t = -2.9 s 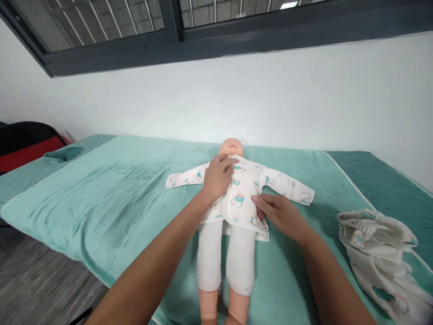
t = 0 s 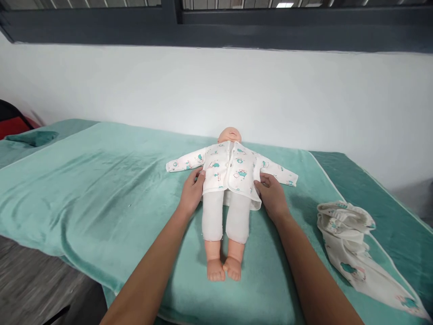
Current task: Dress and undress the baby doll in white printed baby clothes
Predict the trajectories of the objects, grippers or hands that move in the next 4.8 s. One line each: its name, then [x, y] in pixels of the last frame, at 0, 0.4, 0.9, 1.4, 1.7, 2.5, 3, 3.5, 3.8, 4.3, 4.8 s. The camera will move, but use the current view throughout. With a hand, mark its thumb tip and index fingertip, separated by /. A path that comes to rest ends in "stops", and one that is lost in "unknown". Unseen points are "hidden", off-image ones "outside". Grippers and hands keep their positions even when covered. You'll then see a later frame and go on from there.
white printed baby pants: [352, 246] [352, 246] [352, 246] [352, 246] [352, 246] [352, 246] [352, 246] [368, 248] [365, 250] [367, 261] [367, 261]
left hand: [205, 170]/[207, 167] [201, 175]/[201, 174] [217, 190]/[221, 177] [207, 180]/[212, 171] [203, 179]/[206, 171] [201, 180]/[204, 178] [202, 182]/[200, 195] [200, 194]/[198, 205] [201, 199]/[205, 199] [203, 202]/[202, 207] [202, 199]/[202, 203]
right hand: [254, 180]/[256, 175] [261, 183]/[264, 176] [239, 190]/[236, 183] [249, 179]/[248, 188] [260, 177]/[259, 186] [259, 188]/[253, 188] [302, 211]/[300, 205] [361, 232]/[375, 245] [359, 243]/[368, 246] [256, 213]/[248, 209] [268, 214]/[261, 213]

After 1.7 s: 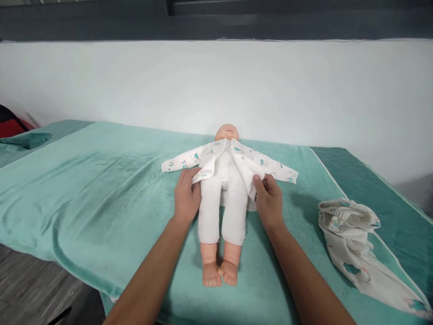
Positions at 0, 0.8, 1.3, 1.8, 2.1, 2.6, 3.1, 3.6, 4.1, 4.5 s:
white printed baby pants: [353, 246] [353, 246] [353, 246] [371, 247] [368, 248] [372, 262] [372, 262] [370, 254] [361, 268] hidden
left hand: [198, 178]/[201, 170] [197, 179]/[200, 178] [198, 181]/[196, 195] [195, 194]/[194, 205] [197, 199]/[202, 199] [199, 202]/[198, 207] [199, 199]/[198, 204] [195, 202]/[199, 196] [198, 219]/[203, 215] [231, 282]/[226, 188]
right hand: [257, 175]/[257, 184] [257, 186]/[251, 186] [302, 210]/[300, 203] [365, 231]/[379, 244] [362, 241]/[372, 245] [254, 213]/[247, 209] [267, 214]/[259, 212] [386, 235]/[406, 249] [349, 214]/[350, 209] [252, 279]/[225, 285]

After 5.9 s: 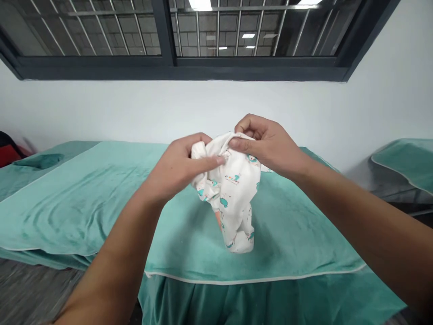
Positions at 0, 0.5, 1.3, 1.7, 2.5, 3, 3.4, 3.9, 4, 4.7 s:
white printed baby pants: [231, 185] [232, 189] [222, 189] [233, 193] [227, 190] [232, 236] [233, 237] [231, 211] [230, 208] [225, 201]
left hand: [227, 158]/[216, 155] [237, 161]/[229, 157] [229, 165]/[232, 161] [227, 179]/[231, 164] [231, 177]/[233, 171] [243, 215]/[243, 213] [244, 215]/[245, 212] [241, 191]/[241, 189] [239, 186]/[238, 186] [223, 180]/[222, 178]
right hand: [230, 141]/[241, 139] [243, 96]/[250, 125] [230, 152]/[222, 166] [237, 141]/[223, 152] [242, 153]/[227, 157] [244, 212]/[238, 217] [244, 214]/[238, 215] [251, 190]/[247, 191] [251, 187]/[247, 188] [238, 183]/[241, 181]

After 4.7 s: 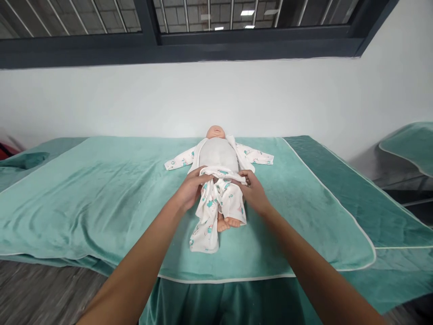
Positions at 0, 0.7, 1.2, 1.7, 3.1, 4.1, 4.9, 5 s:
white printed baby pants: [218, 200] [213, 202] [215, 205] [221, 203] [219, 231] [213, 213] [213, 208] [213, 208]
left hand: [215, 177]/[215, 174] [217, 174]/[211, 174] [215, 182]/[216, 180] [218, 190]/[221, 185] [201, 233]/[200, 232] [194, 187]/[196, 185] [197, 208]/[197, 220] [197, 205]/[198, 217]
right hand: [233, 179]/[236, 176] [213, 189]/[212, 183] [211, 182]/[209, 180] [212, 179]/[210, 175] [215, 215]/[215, 208] [214, 213]/[215, 205] [213, 191]/[213, 195] [214, 192]/[214, 194]

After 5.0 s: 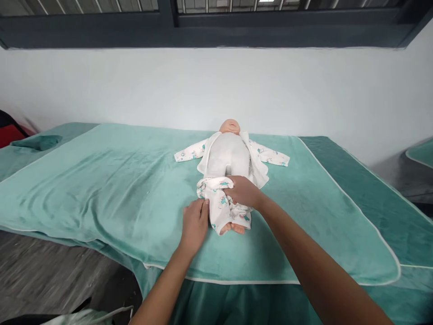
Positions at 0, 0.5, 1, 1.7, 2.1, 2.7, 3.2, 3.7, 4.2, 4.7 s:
white printed baby pants: [222, 205] [225, 200] [225, 200] [227, 204] [227, 204] [227, 204] [227, 204] [228, 205] [231, 203] [234, 200]
left hand: [207, 201]/[207, 214] [206, 185]/[205, 192] [199, 172]/[199, 171] [188, 161]/[187, 164] [188, 166]/[185, 162] [184, 171]/[183, 164] [208, 167]/[206, 167] [209, 188]/[215, 176] [212, 189]/[218, 183] [216, 191]/[220, 189]
right hand: [226, 189]/[225, 192] [231, 185]/[231, 187] [237, 178]/[236, 177] [262, 161]/[268, 159] [274, 167]/[274, 163] [291, 175]/[288, 168] [250, 175]/[252, 180] [248, 195]/[248, 192] [250, 172]/[255, 178] [249, 166]/[250, 171]

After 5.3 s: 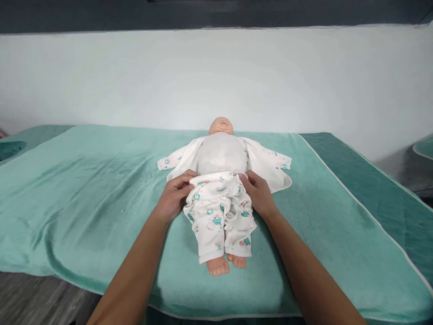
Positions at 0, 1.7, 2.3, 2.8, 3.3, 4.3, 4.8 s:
white printed baby pants: [221, 212] [227, 204] [228, 205] [228, 205] [226, 205] [223, 204] [223, 203]
right hand: [239, 173]/[250, 186] [247, 163]/[252, 171] [242, 174]/[238, 170] [243, 176]/[247, 172] [239, 184]/[242, 187] [241, 186]/[245, 186] [241, 172]/[244, 173]

